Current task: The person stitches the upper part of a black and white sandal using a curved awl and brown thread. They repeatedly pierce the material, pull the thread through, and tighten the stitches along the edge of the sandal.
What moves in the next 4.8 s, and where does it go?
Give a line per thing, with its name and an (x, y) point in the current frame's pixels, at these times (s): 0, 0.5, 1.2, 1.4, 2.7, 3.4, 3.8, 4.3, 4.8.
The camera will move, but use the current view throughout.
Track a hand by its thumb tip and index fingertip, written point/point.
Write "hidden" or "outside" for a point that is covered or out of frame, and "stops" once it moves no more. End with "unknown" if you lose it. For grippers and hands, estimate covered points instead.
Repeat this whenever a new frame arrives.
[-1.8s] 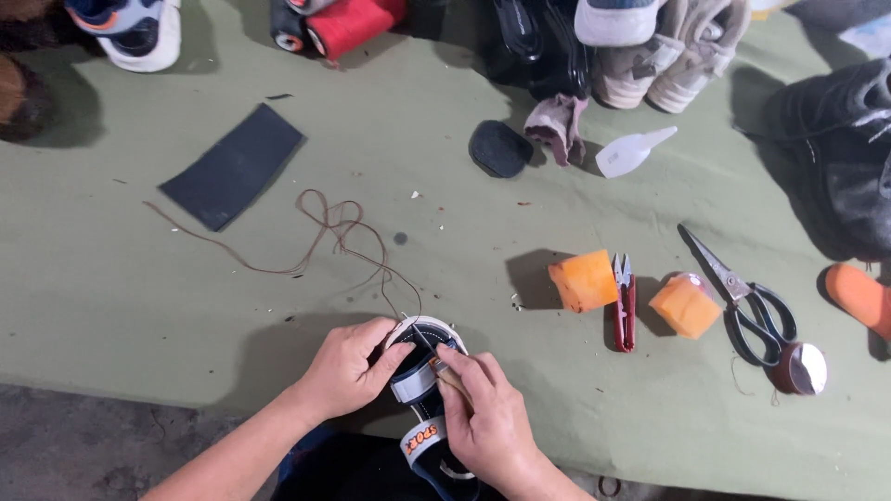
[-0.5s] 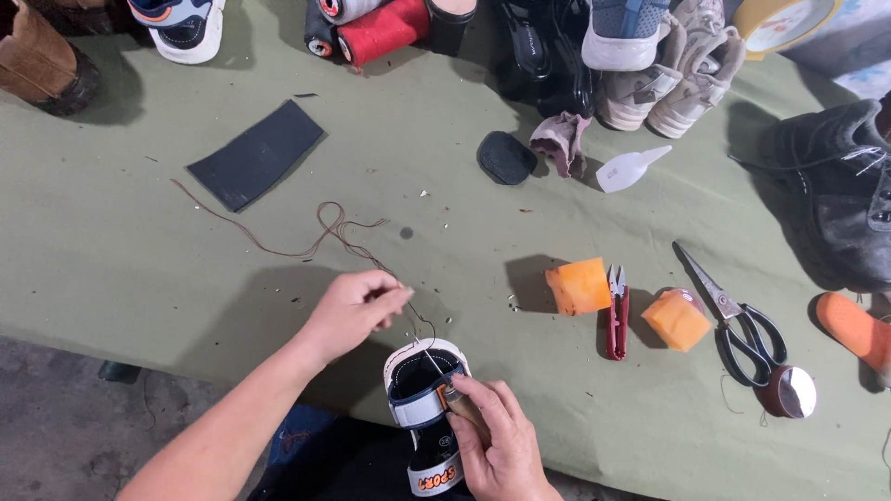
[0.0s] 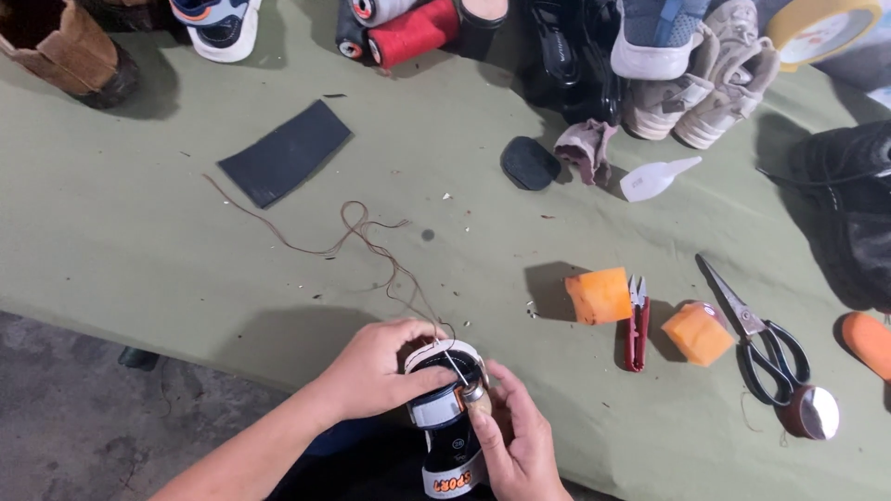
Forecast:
awl with wooden handle: (475, 397) (481, 405) (477, 419) (482, 419) (496, 432) (536, 442) (541, 358) (562, 338) (562, 338)
brown thread: (365, 239) (363, 248) (353, 252) (354, 252) (358, 253) (360, 277) stops
left hand: (449, 368)/(447, 347) (454, 381)/(427, 387) (446, 385)/(429, 387) (449, 384)/(421, 384) (462, 384)/(439, 390) (450, 365)/(440, 370) (434, 358)/(448, 329) (445, 373)/(456, 329) (437, 374)/(455, 338)
right hand: (477, 414)/(484, 367) (486, 426)/(483, 405) (477, 441)/(492, 413) (478, 440)/(494, 412) (506, 446)/(499, 446) (537, 456)/(533, 448) (536, 373)/(550, 353) (439, 365)/(448, 365) (458, 359)/(458, 367)

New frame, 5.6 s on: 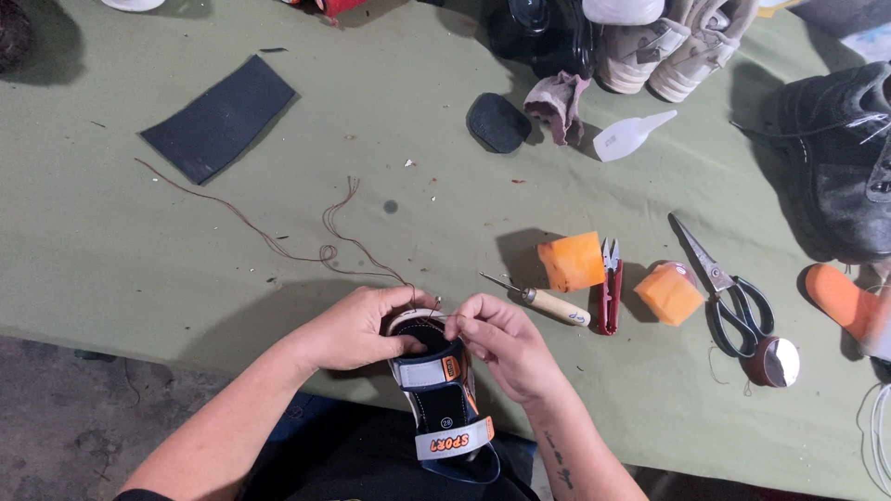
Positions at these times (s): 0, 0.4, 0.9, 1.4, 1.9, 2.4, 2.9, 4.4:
brown thread: (334, 256) (340, 253) (348, 257) (349, 242) (360, 248) (354, 251) (371, 265) (367, 239)
left hand: (421, 349)/(435, 314) (426, 349)/(443, 309) (425, 312)/(428, 311) (437, 309)/(424, 302) (420, 341)/(406, 330) (413, 317)/(414, 323) (454, 331)/(456, 345) (394, 298)/(417, 299)
right hand: (462, 322)/(463, 329) (455, 339)/(442, 342) (452, 328)/(433, 323) (448, 331)/(429, 322) (450, 331)/(431, 322) (452, 334)/(430, 324) (420, 345)/(419, 348) (442, 345)/(442, 305)

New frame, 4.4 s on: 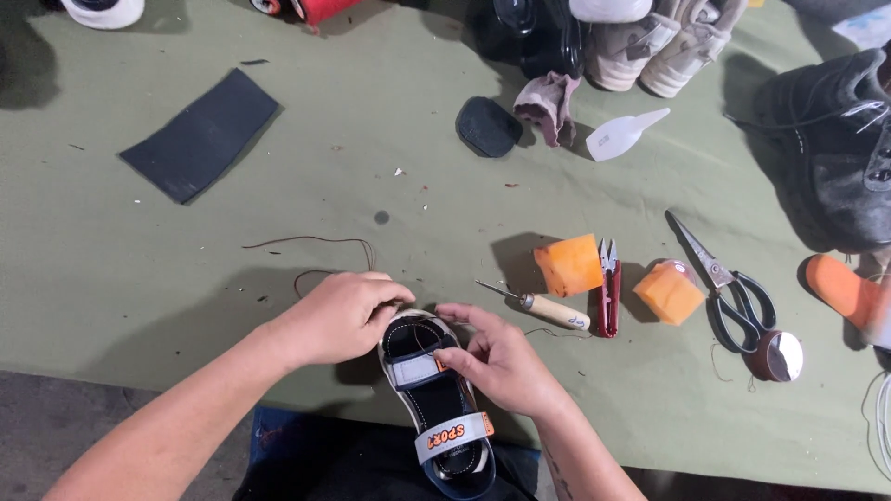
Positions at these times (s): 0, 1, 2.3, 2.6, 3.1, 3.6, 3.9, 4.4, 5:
black and white sandal with orange SPORT strap: (433, 395) (416, 378) (426, 390) (434, 401) (438, 404) (452, 356) (455, 344) (456, 350) (457, 352)
brown thread: (359, 248) (362, 242) (365, 240) (367, 244) (369, 251) (377, 223) (395, 240) (391, 239) (333, 186)
left hand: (388, 306)/(412, 306) (331, 180)/(324, 193) (410, 278)/(396, 296) (413, 271)/(403, 283) (406, 269)/(404, 269) (415, 265)/(416, 266) (426, 282)/(429, 277) (416, 243)/(423, 262) (290, 132)/(265, 99)
right hand: (439, 352)/(437, 311) (439, 374)/(466, 402) (428, 390)/(430, 407) (429, 389)/(431, 405) (437, 395)/(440, 406) (453, 369)/(455, 377) (449, 355)/(455, 364) (469, 376)/(468, 384) (467, 369)/(467, 377)

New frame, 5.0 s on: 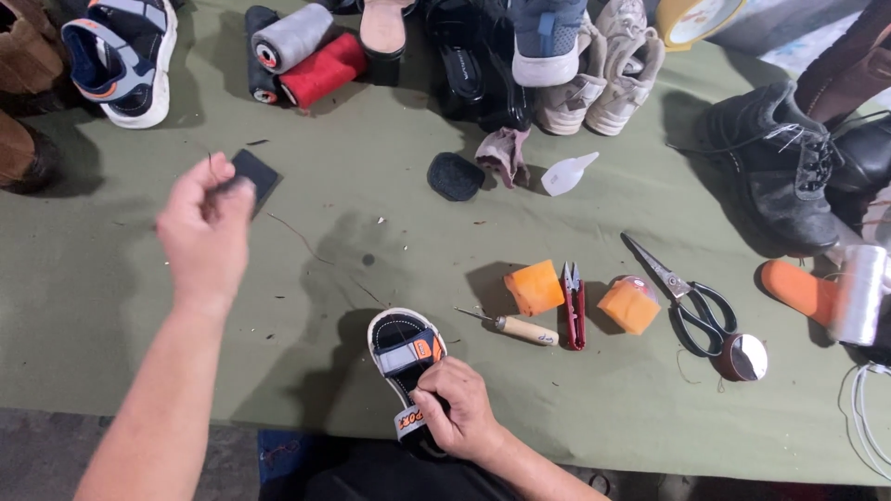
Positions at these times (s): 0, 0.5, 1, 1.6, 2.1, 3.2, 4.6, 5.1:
awl with wooden handle: (517, 328) (517, 328) (517, 328) (517, 328) (517, 328) (506, 348) (446, 354) (437, 351)
brown thread: (285, 230) (301, 236) (292, 246) (302, 246) (304, 243) (311, 241) stops
left hand: (244, 186)/(222, 159) (382, 307)/(390, 317) (410, 295)/(391, 320) (398, 292)/(383, 308) (398, 285)/(382, 303) (392, 325)/(402, 299) (390, 320)/(388, 309) (381, 324)/(384, 307)
right hand: (417, 390)/(421, 398) (422, 396)/(426, 404) (405, 404)/(408, 410) (395, 397)/(404, 412) (421, 407)/(427, 412) (501, 363)/(510, 343) (446, 368)/(442, 336) (440, 372)/(430, 334)

